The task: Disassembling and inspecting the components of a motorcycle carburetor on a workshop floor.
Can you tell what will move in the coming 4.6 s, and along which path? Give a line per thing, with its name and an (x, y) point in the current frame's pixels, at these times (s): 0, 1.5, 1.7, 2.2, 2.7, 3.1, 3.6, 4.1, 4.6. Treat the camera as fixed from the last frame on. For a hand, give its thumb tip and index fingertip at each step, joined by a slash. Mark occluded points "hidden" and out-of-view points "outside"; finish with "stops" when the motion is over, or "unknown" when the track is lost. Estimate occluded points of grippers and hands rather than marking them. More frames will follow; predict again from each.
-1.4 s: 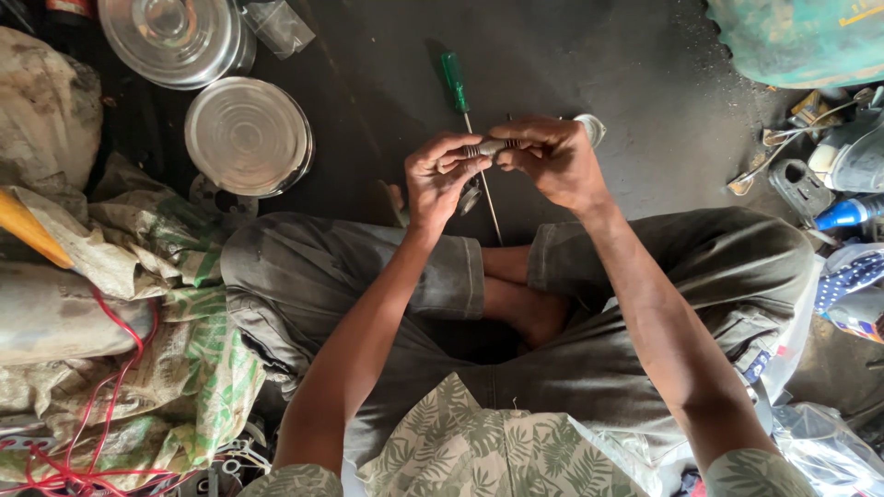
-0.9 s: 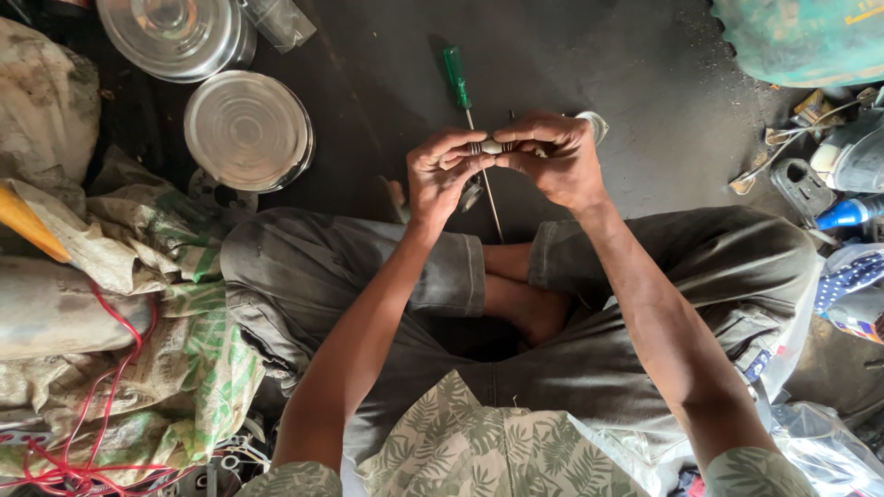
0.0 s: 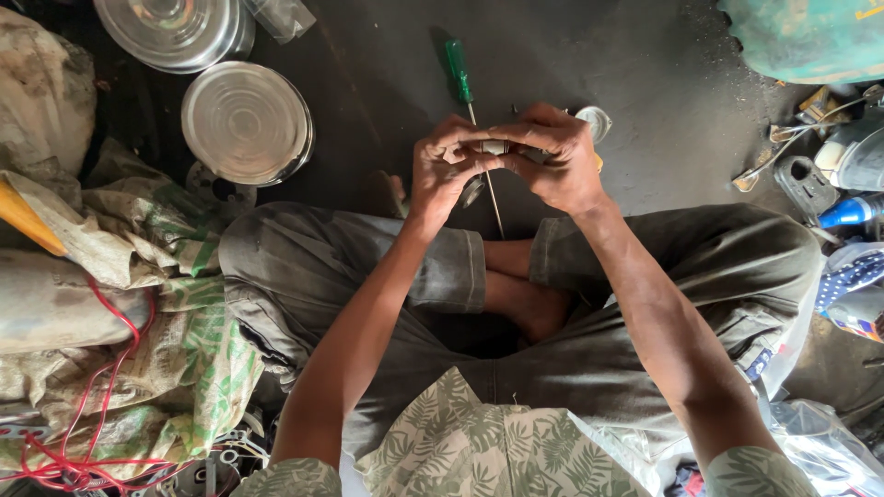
metal coil spring: (493, 146) (513, 129) (512, 123) (507, 127) (510, 121) (501, 129) (503, 131) (504, 126) (489, 130)
left hand: (497, 161)/(490, 136) (490, 148)/(494, 125) (497, 152)/(494, 124) (485, 147)/(483, 128) (496, 147)/(489, 122) (477, 139)/(479, 126) (476, 139)/(477, 126) (486, 146)/(480, 118) (482, 141)/(472, 105)
right hand: (496, 159)/(492, 131) (498, 141)/(504, 137) (499, 136)/(507, 127) (492, 148)/(497, 136) (494, 138)/(500, 126) (485, 155)/(493, 139) (488, 145)/(488, 136) (493, 139)/(494, 132) (491, 170)/(472, 132)

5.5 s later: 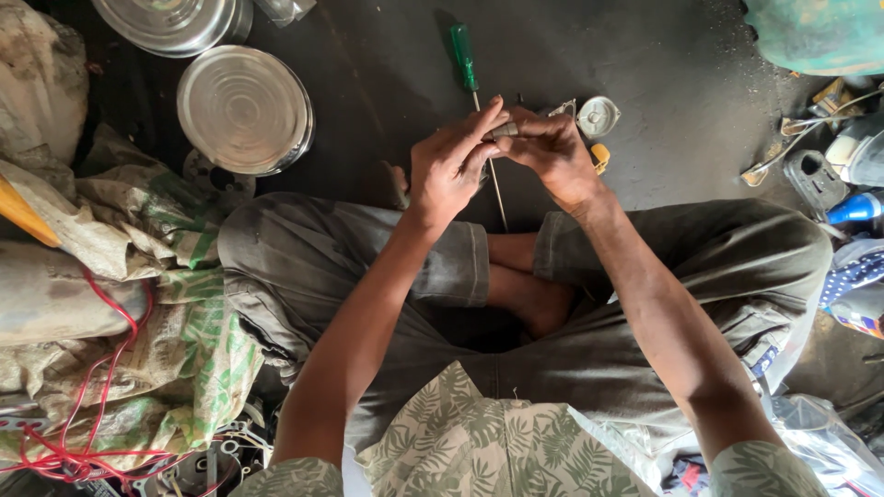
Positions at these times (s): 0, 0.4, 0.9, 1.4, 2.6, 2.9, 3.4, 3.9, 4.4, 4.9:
metal coil spring: (504, 130) (508, 127) (483, 113) (510, 96) (516, 97) (511, 90) (496, 89) (502, 106) (499, 114) (494, 120)
left hand: (499, 142)/(499, 95) (501, 146)/(503, 97) (478, 124)/(464, 87) (443, 104)/(438, 91) (470, 120)/(468, 94) (459, 114)/(454, 89) (460, 117)/(453, 92) (466, 120)/(461, 98) (471, 124)/(466, 103) (481, 129)/(478, 103)
right hand: (500, 144)/(490, 140) (497, 139)/(491, 135) (543, 97)/(530, 104) (588, 67)/(578, 90) (574, 71)/(579, 60) (573, 72)/(587, 47) (534, 99)/(540, 90) (535, 105)/(542, 93) (536, 111)/(537, 100) (511, 125)/(513, 106)

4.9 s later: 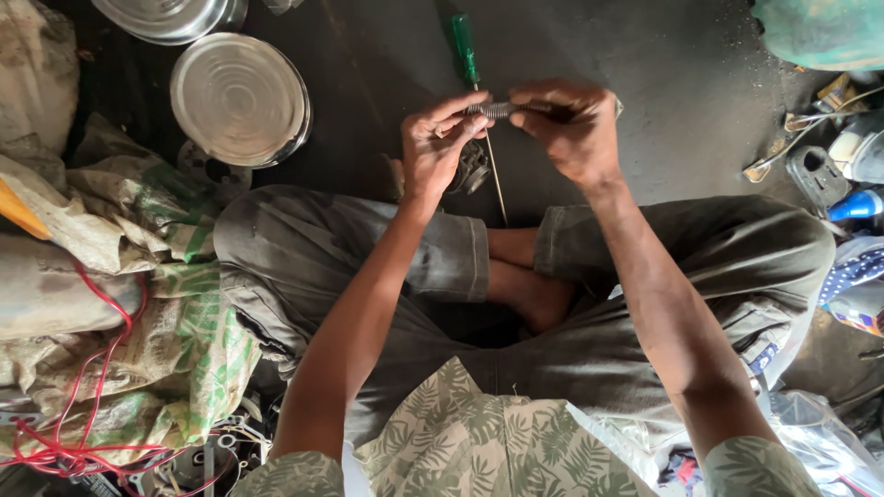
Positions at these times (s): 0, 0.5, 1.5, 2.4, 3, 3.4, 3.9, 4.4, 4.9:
metal coil spring: (497, 109) (498, 101) (498, 93) (492, 113) (498, 109) (491, 118) (497, 115) (501, 103) (512, 98)
right hand: (514, 114)/(516, 94) (529, 102)/(531, 87) (541, 94)/(537, 74) (498, 120)/(504, 101) (518, 114)/(526, 95) (504, 123)/(508, 109) (516, 106)/(519, 99) (531, 97)/(538, 89) (538, 97)/(541, 76)

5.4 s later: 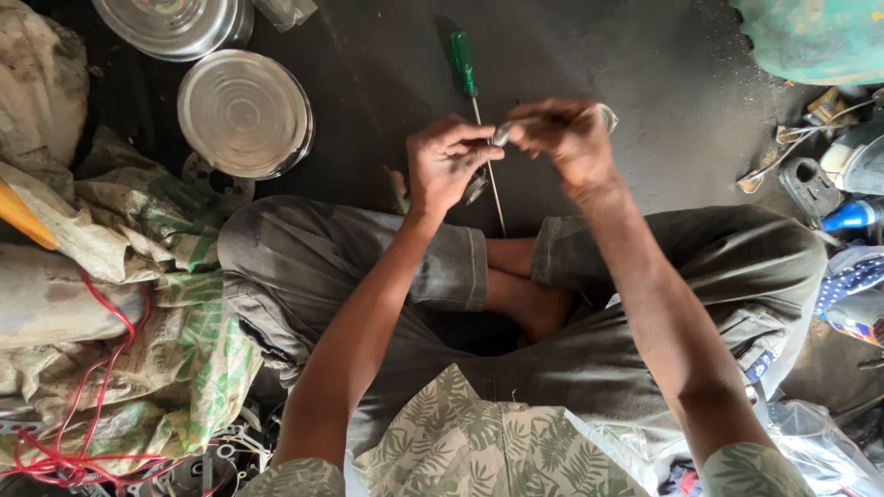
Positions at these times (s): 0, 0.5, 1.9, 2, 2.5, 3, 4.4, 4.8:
metal coil spring: (501, 134) (497, 135) (491, 130) (498, 131) (515, 125) (554, 110) (559, 157) (559, 159)
left hand: (498, 148)/(493, 127) (500, 150)/(490, 119) (493, 137)/(485, 115) (500, 143)/(492, 120) (499, 144)/(497, 126) (486, 135)/(484, 111) (475, 128)/(479, 119) (466, 129)/(468, 119)
right hand: (510, 128)/(515, 114) (511, 129)/(516, 120) (502, 134)/(500, 119) (514, 119)/(511, 110) (542, 103)/(545, 100) (617, 81)/(615, 80) (585, 130)/(597, 123) (600, 124)/(615, 120)

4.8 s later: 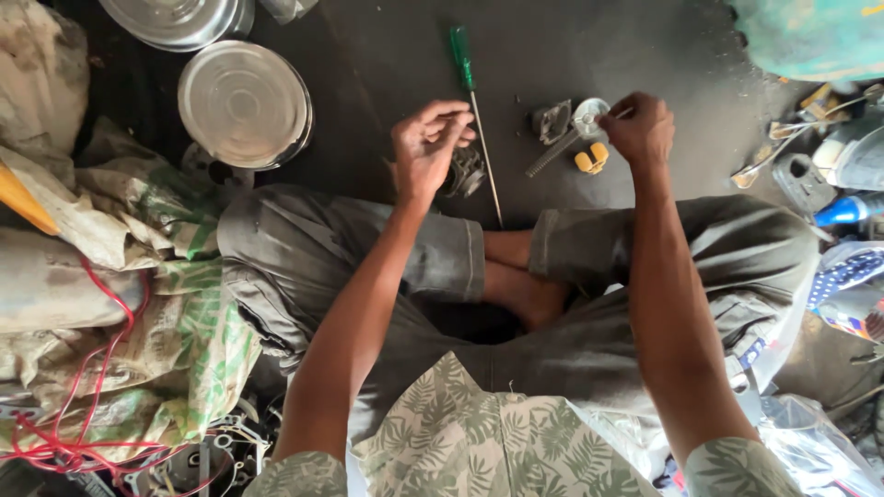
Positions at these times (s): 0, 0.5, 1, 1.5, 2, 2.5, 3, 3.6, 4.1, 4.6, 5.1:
yellow carburetor float: (591, 157) (587, 169) (568, 211) (545, 178) (500, 146) (498, 146) (496, 150) (507, 149) (508, 151) (512, 155) (521, 160)
left hand: (465, 116)/(467, 107) (451, 135)/(452, 127) (504, 178)/(492, 114) (496, 173)/(499, 147) (455, 142)/(453, 130) (447, 140)/(446, 129) (445, 140)/(443, 130) (451, 139)/(447, 129) (452, 140)/(449, 130) (457, 141)/(454, 121) (469, 146)/(464, 131)
right hand: (600, 114)/(615, 110) (570, 174)/(596, 152) (552, 161)/(499, 140) (520, 150)/(493, 143) (466, 149)/(461, 138) (477, 149)/(465, 137) (472, 154)/(464, 138) (469, 151)/(467, 129) (475, 147)/(471, 129) (480, 143)/(475, 119) (483, 140)/(476, 126)

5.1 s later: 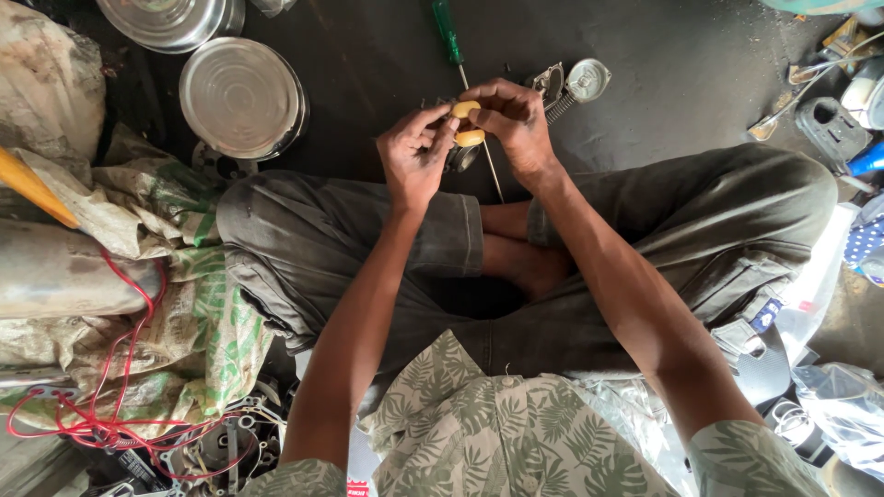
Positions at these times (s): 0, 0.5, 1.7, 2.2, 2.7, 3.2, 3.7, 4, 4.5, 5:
yellow carburetor float: (467, 123) (464, 123) (454, 123) (463, 110) (463, 114) (460, 107) (475, 107) (619, 67) (585, 86) (594, 70)
left hand: (456, 121)/(451, 105) (452, 119)/(447, 104) (436, 118)/(440, 106) (441, 114)/(452, 116) (441, 117)/(451, 120) (440, 118)/(446, 113) (447, 123)/(451, 119) (440, 119)/(445, 118) (417, 117)/(417, 112) (420, 142)/(413, 104)
right hand: (471, 113)/(463, 99) (477, 113)/(463, 98) (460, 133)/(449, 98) (480, 88)/(464, 103) (477, 89)/(464, 107) (467, 93)/(463, 105) (472, 101)/(475, 105) (614, 63)/(620, 61) (607, 92)/(602, 79) (550, 83)/(548, 81)

